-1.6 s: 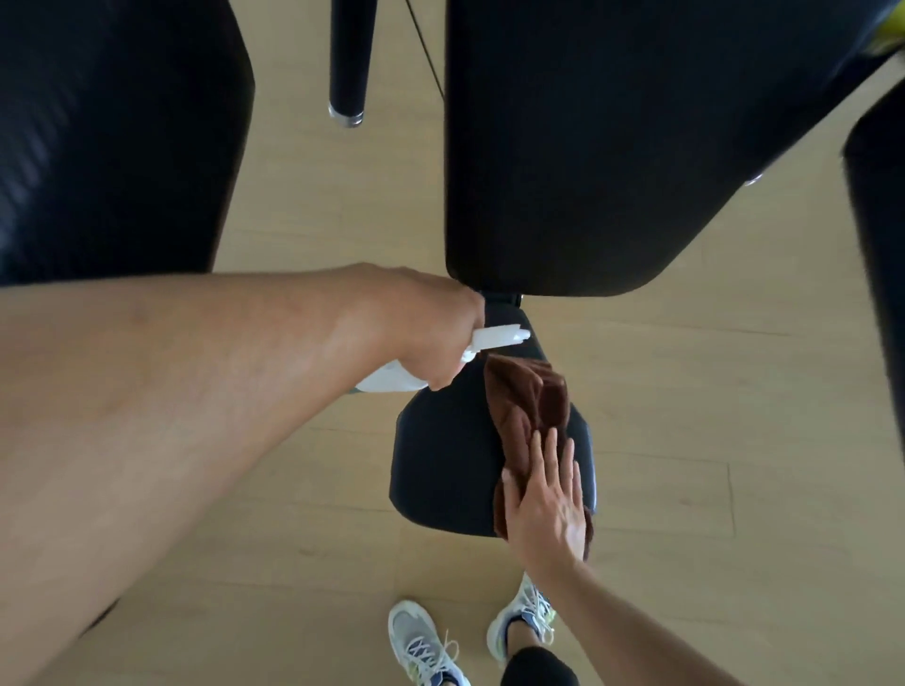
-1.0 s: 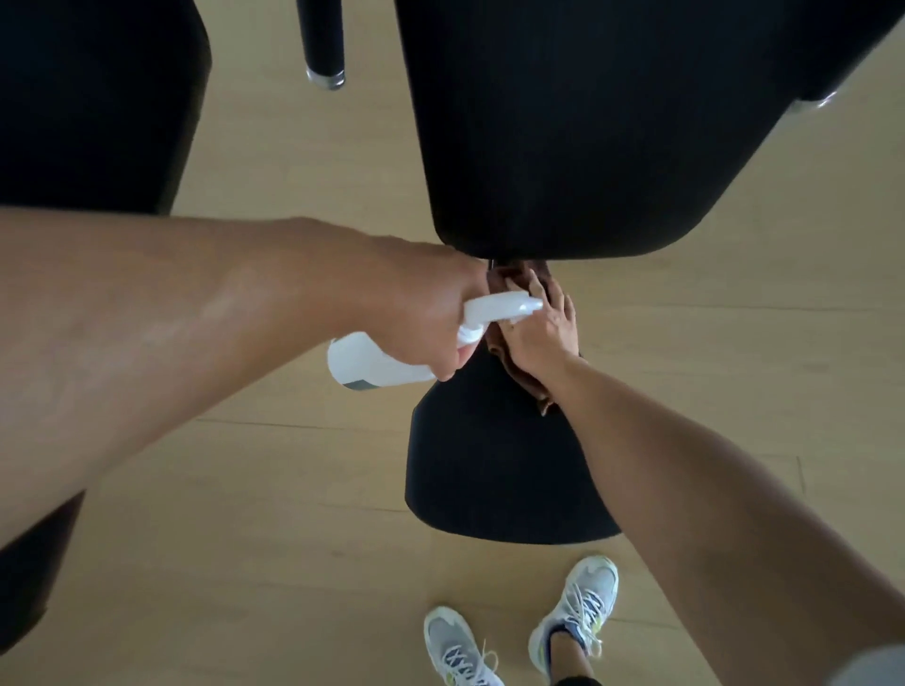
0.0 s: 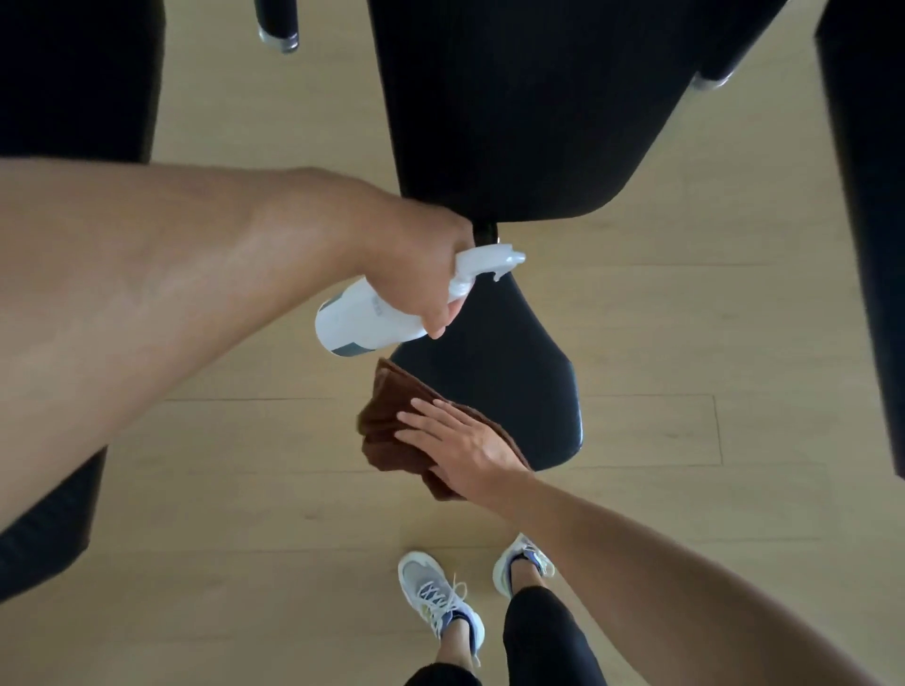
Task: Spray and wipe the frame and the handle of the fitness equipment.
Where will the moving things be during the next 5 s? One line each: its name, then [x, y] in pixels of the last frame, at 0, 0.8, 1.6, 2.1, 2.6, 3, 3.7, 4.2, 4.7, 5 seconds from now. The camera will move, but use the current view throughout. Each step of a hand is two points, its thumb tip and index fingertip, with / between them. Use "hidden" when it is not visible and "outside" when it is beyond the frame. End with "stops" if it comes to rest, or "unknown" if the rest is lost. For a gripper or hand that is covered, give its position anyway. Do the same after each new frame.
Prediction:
white spray bottle: [389, 308] [275, 91] outside [311, 44] [318, 16] [311, 100] outside hidden outside outside
brown towel: [410, 424] outside outside outside outside outside outside outside outside outside
yellow swivel handle with black grip: [277, 23] [277, 23] [277, 23] [277, 23] [277, 23] [277, 23] [277, 23] [277, 23] outside outside
left hand: [440, 328]/[441, 320] outside outside outside outside outside outside unknown
right hand: [424, 458]/[398, 430] outside outside outside outside outside outside outside outside outside

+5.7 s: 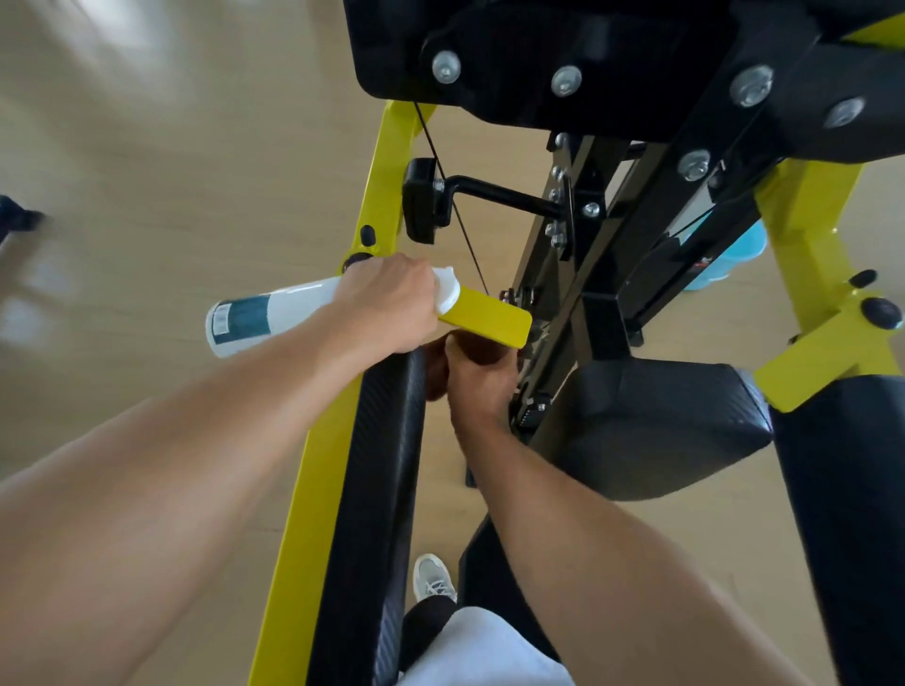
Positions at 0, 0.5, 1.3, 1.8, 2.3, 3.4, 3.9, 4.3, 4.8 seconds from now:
white spray bottle: [304, 307] [308, 302] [308, 298] [305, 298] [345, 293] outside [840, 486] outside [885, 433]
brown towel: [460, 354] [460, 337] [457, 332] [453, 333] [468, 282] [874, 390] [789, 296] [836, 400] [811, 420]
yellow swivel handle with black grip: [481, 314] [487, 291] [487, 278] [487, 280] [453, 241] [445, 239] stops
yellow swivel handle with black grip: [806, 365] [806, 365] [806, 365] [806, 365] [806, 365] [897, 330] [882, 308] outside outside
left hand: [414, 295]/[411, 286] [420, 285]/[417, 271] [418, 279]/[419, 266] [418, 282]/[413, 264] [381, 209]/[410, 213] outside [878, 405]/[871, 450] outside outside/[880, 315]
right hand: [453, 345]/[479, 337] [450, 331]/[470, 323] [442, 322]/[469, 316] [448, 333]/[468, 326] [487, 276]/[468, 275] [853, 359]/[849, 372] [814, 271]/[771, 282] [810, 385]/[779, 385] [778, 420]/[739, 419]

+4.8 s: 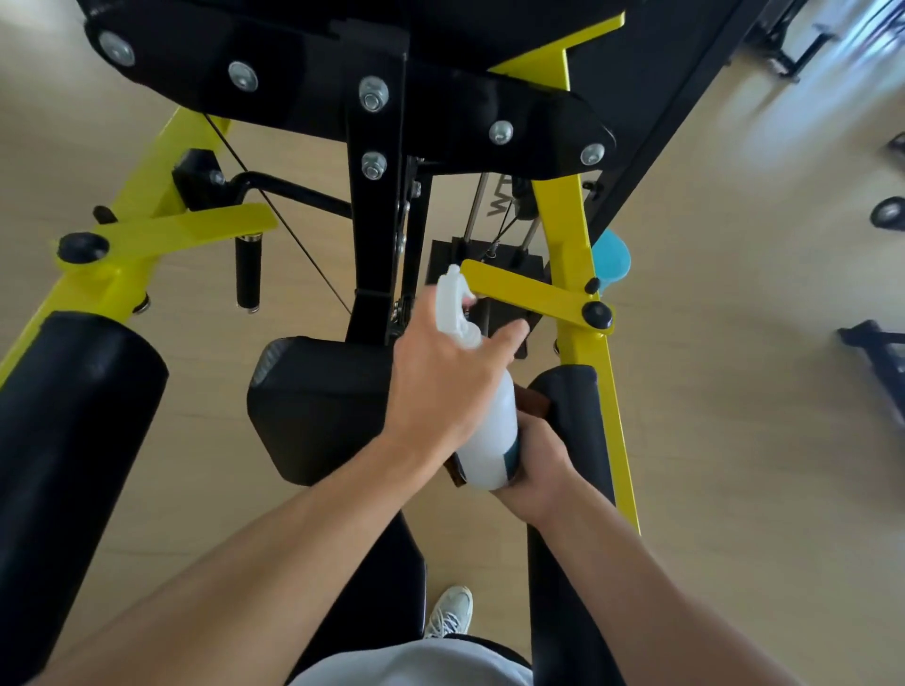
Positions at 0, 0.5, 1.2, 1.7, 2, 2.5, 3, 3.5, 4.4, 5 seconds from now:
white spray bottle: [482, 403] [479, 411] [484, 471] [482, 461] [478, 477] [473, 476] [472, 471] [469, 486] [404, 291] [419, 292]
brown towel: [526, 407] [590, 316] [597, 321] [596, 321] [595, 322] [594, 321] [593, 321] [593, 322] [536, 319] [481, 325]
left hand: [523, 317]/[487, 301] [492, 357]/[493, 319] [489, 407]/[493, 400] [483, 382]/[487, 384] [480, 400]/[481, 399] [481, 399]/[483, 400] [480, 402]/[483, 397] [480, 417]/[479, 410] [451, 284]/[450, 276] [449, 285]/[459, 292]
right hand: [496, 407]/[475, 408] [619, 330]/[623, 318] [610, 330]/[604, 311] [608, 329]/[604, 310] [608, 328]/[606, 310] [609, 331]/[606, 311] [606, 328]/[605, 309] [608, 326]/[606, 308] [540, 327]/[526, 312] [461, 325]/[490, 305]

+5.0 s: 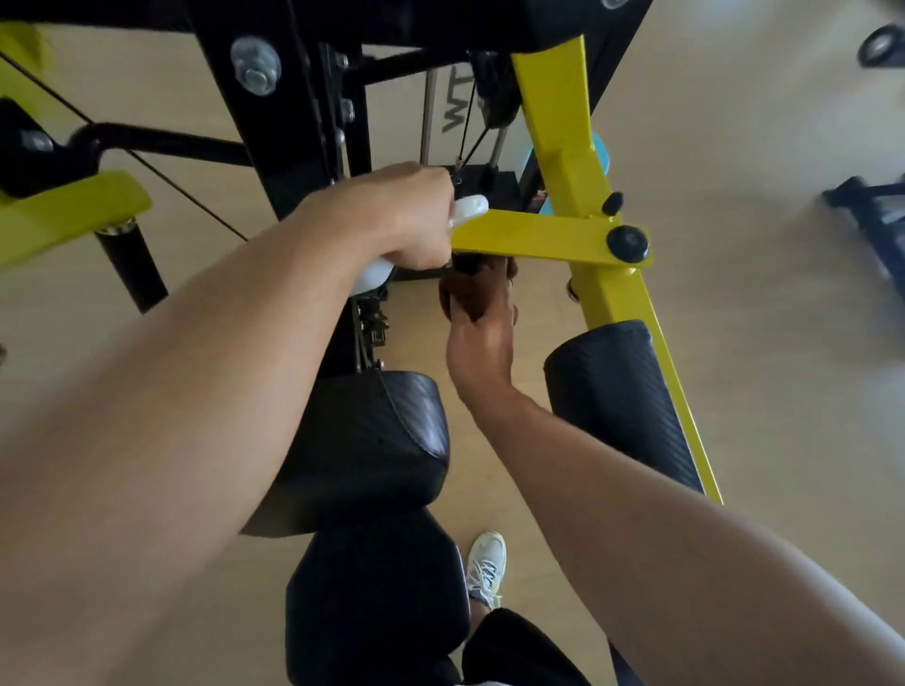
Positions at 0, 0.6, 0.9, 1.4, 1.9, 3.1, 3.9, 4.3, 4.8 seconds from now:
white spray bottle: [385, 262] [410, 254] [410, 251] [366, 261] [392, 251] [405, 246] [397, 239] [307, 279] [258, 283]
brown towel: [474, 286] [466, 262] [455, 278] [442, 290] [444, 295] [459, 262] [441, 322] [416, 337] [415, 314]
yellow swivel handle with black grip: [526, 235] [527, 231] [525, 240] [516, 238] [517, 239] [521, 233] [515, 230] [499, 235] [499, 235]
left hand: [424, 245]/[439, 251] [438, 228]/[439, 224] [445, 242]/[447, 229] [441, 255]/[450, 253] [471, 263]/[452, 245] [468, 254]/[447, 224] [454, 214]/[430, 210] [415, 170]/[389, 247] [201, 34]/[278, 150]
right hand: [449, 292]/[480, 255] [432, 264]/[451, 249] [429, 262]/[447, 260] [435, 294]/[454, 260] [439, 296]/[445, 280] [431, 244]/[441, 245] [470, 318]/[451, 308] [417, 357]/[417, 349] [407, 345]/[397, 324]

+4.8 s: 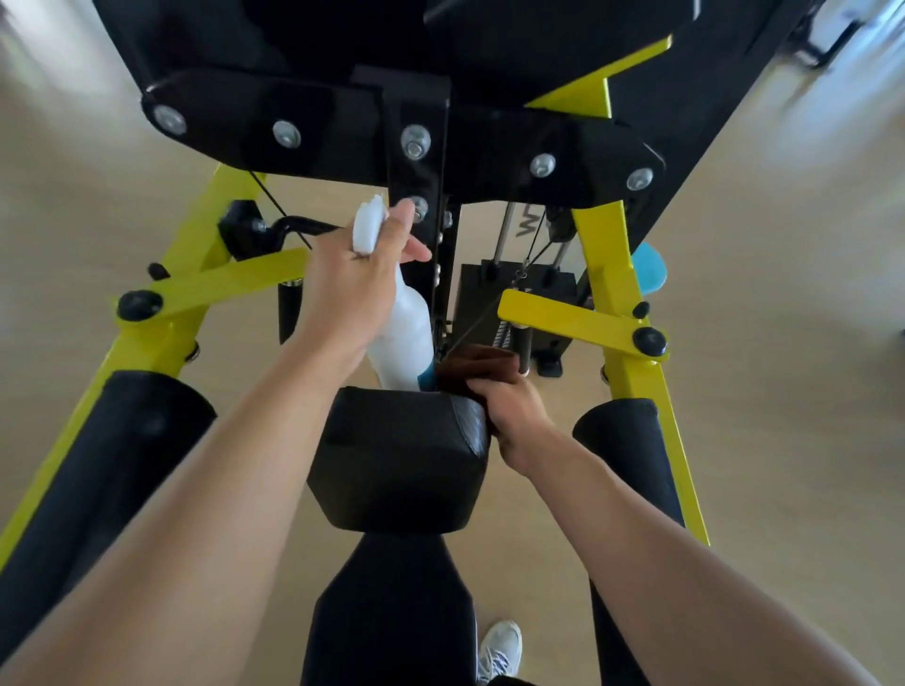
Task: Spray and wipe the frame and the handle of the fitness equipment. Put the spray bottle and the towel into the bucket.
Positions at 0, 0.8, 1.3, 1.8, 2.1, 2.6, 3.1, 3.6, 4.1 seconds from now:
white spray bottle: [397, 322] [479, 267] outside outside [857, 378] [830, 276] [769, 237] [695, 268] [682, 290]
brown towel: [477, 366] [582, 344] outside outside outside [898, 279] [820, 222] [723, 259] [702, 274]
left hand: [404, 202]/[427, 255] [521, 238]/[479, 227] outside outside [882, 357]/[867, 370] [822, 267]/[822, 274] [770, 237]/[773, 240] [702, 267]/[698, 273] [688, 293]/[689, 294]
right hand: [467, 388]/[462, 371] [612, 314]/[620, 301] outside outside outside [896, 269]/[892, 261] [819, 221]/[820, 209] [722, 258]/[722, 254] [701, 273]/[701, 268]

